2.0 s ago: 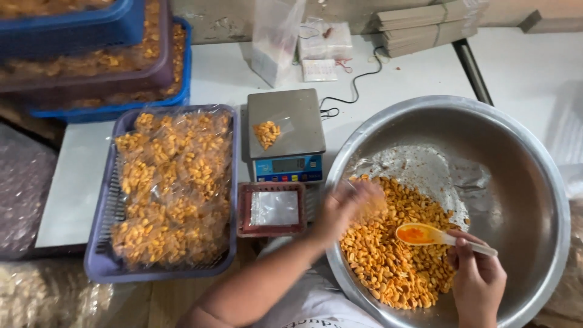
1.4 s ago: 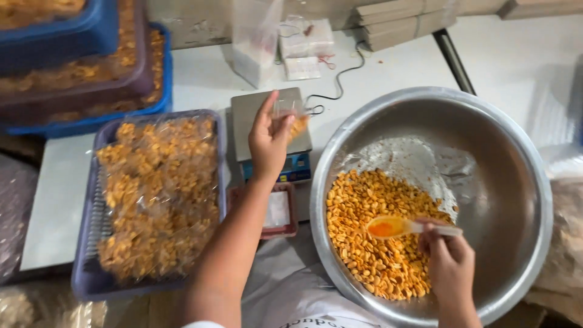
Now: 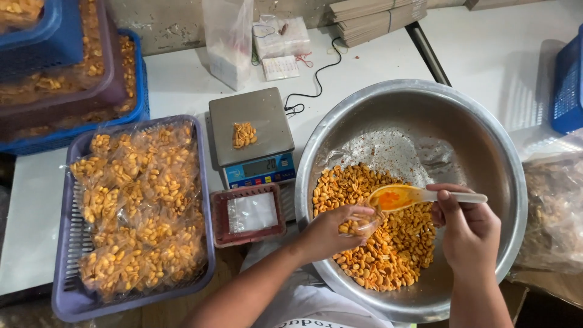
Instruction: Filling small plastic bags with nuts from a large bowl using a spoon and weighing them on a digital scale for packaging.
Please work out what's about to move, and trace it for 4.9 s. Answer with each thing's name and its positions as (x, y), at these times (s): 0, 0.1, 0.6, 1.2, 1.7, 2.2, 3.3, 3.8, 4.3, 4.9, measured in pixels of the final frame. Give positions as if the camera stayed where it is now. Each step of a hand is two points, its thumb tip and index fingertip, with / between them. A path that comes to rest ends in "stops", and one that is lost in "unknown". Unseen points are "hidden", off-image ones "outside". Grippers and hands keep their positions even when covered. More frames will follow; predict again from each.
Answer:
white plastic spoon: (417, 196) (420, 197) (426, 196) (455, 203) (456, 210) (456, 217) (432, 213) (403, 246) (399, 217) (404, 202)
small clear bag of nuts: (359, 224) (358, 224) (360, 227) (290, 178) (231, 137) (231, 137) (146, 229) hidden hidden hidden
small clear bag of nuts: (245, 135) (245, 135) (245, 135) (245, 135) (302, 156) (355, 211) (235, 112) stops
left hand: (362, 243)/(371, 214) (362, 242)/(371, 215) (366, 245)/(372, 219) (288, 154)/(289, 152) (292, 140)/(296, 131) (343, 194)/(348, 193) (154, 218)/(149, 215) (246, 224)/(254, 210) (242, 199)/(251, 190) (364, 236)/(362, 228)
right hand: (444, 193)/(432, 191) (446, 192)/(434, 190) (450, 189)/(442, 187) (479, 198)/(471, 197) (481, 204)/(474, 206) (480, 213)/(472, 212) (455, 206)/(447, 205) (415, 242)/(411, 243) (415, 211)/(407, 211) (430, 211)/(418, 213)

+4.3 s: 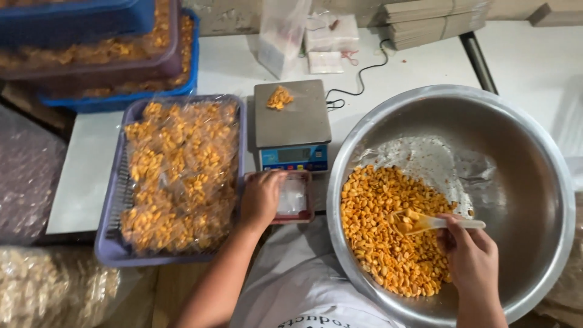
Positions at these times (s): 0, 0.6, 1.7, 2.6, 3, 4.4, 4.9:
white plastic spoon: (431, 223) (445, 204) (453, 211) (397, 230) (414, 216) (434, 225) (410, 243)
small clear bag of nuts: (281, 97) (281, 97) (329, 123) (309, 130) hidden hidden (302, 137)
small clear bag of nuts: hidden (387, 221) (278, 110) (278, 110) (307, 100) hidden (286, 103)
left hand: (276, 181)/(286, 174) (397, 233)/(393, 226) (321, 110)/(321, 108) (307, 133)/(314, 132) (306, 103)/(302, 88) (315, 97)/(320, 98) (297, 132)/(297, 130)
right hand: (450, 220)/(441, 218) (472, 217)/(460, 217) (476, 214)/(465, 209) (415, 232)/(407, 227) (428, 222)/(420, 215) (452, 234)/(443, 224) (429, 241)/(417, 238)

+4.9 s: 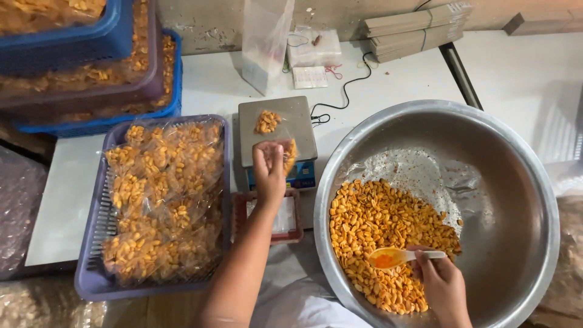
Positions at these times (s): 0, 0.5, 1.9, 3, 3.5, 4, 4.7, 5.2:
white plastic spoon: (401, 257) (411, 255) (453, 227) (434, 224) (441, 279) (399, 243) (397, 238) (419, 217)
small clear bag of nuts: (286, 156) (371, 231) (272, 137) hidden hidden hidden hidden hidden
small clear bag of nuts: (269, 121) (269, 121) (377, 242) (151, 204) hidden hidden hidden hidden
small clear bag of nuts: hidden hidden hidden hidden hidden hidden (300, 195) (372, 231)
left hand: (281, 151)/(281, 148) (371, 217)/(386, 206) (381, 265)/(392, 227) (165, 199)/(149, 196) (268, 222)/(278, 209) (271, 213)/(278, 206) (306, 203)/(311, 202) (368, 250)/(375, 224)
right hand: (420, 254)/(408, 252) (427, 254)/(415, 250) (480, 236)/(475, 227) (458, 229)/(450, 224) (443, 278)/(442, 274) (420, 238)/(407, 238) (419, 234)/(409, 239) (447, 237)/(430, 230)

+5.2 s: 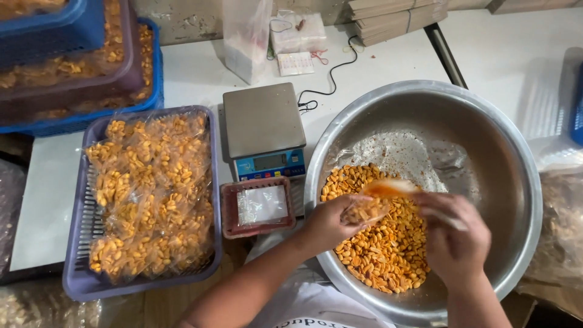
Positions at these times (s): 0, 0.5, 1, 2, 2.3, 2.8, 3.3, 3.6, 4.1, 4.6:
white plastic spoon: (410, 194) (375, 229) (381, 213) (392, 198) (418, 201) (407, 218) (430, 198) (436, 193) (445, 209) (434, 207)
small clear bag of nuts: (364, 211) (307, 167) (259, 131) (259, 131) (259, 131) (307, 171) (365, 220) (366, 216) (301, 169) (244, 127)
small clear bag of nuts: hidden hidden hidden (358, 212) (339, 176) (294, 145) (249, 115) (249, 115) (249, 115) (337, 165)
left hand: (361, 230)/(367, 205) (272, 124)/(276, 120) (262, 218)/(269, 202) (361, 227)/(361, 212) (332, 166)/(345, 169) (277, 131)/(276, 125) (366, 234)/(377, 211) (370, 228)/(380, 213) (278, 134)/(263, 113) (333, 167)/(332, 165)
right hand: (438, 212)/(421, 206) (380, 227)/(367, 230) (401, 207)/(388, 208) (430, 212)/(409, 204) (435, 213)/(427, 206) (427, 222)/(415, 218) (453, 195)/(440, 191) (462, 188)/(451, 185) (467, 208)/(459, 204) (457, 206)/(445, 203)

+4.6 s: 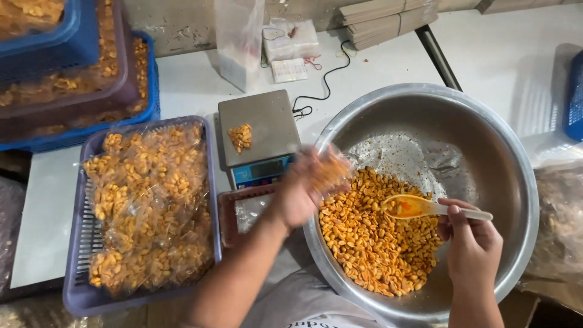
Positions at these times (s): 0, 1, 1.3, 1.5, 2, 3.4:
white plastic spoon: (430, 209) (380, 231) (395, 224) (398, 220) (436, 208) (420, 193)
small clear bag of nuts: (240, 137) (240, 137) (248, 148) (150, 194) hidden hidden
left hand: (327, 173)/(326, 171) (270, 144)/(272, 146) (241, 143)/(231, 128) (140, 185)/(129, 176) (175, 199)/(173, 196) (373, 236)/(382, 212)
right hand: (453, 207)/(441, 204) (395, 229)/(384, 229) (412, 220)/(410, 217) (415, 211)/(407, 213) (455, 203)/(452, 206) (437, 207)/(427, 201)

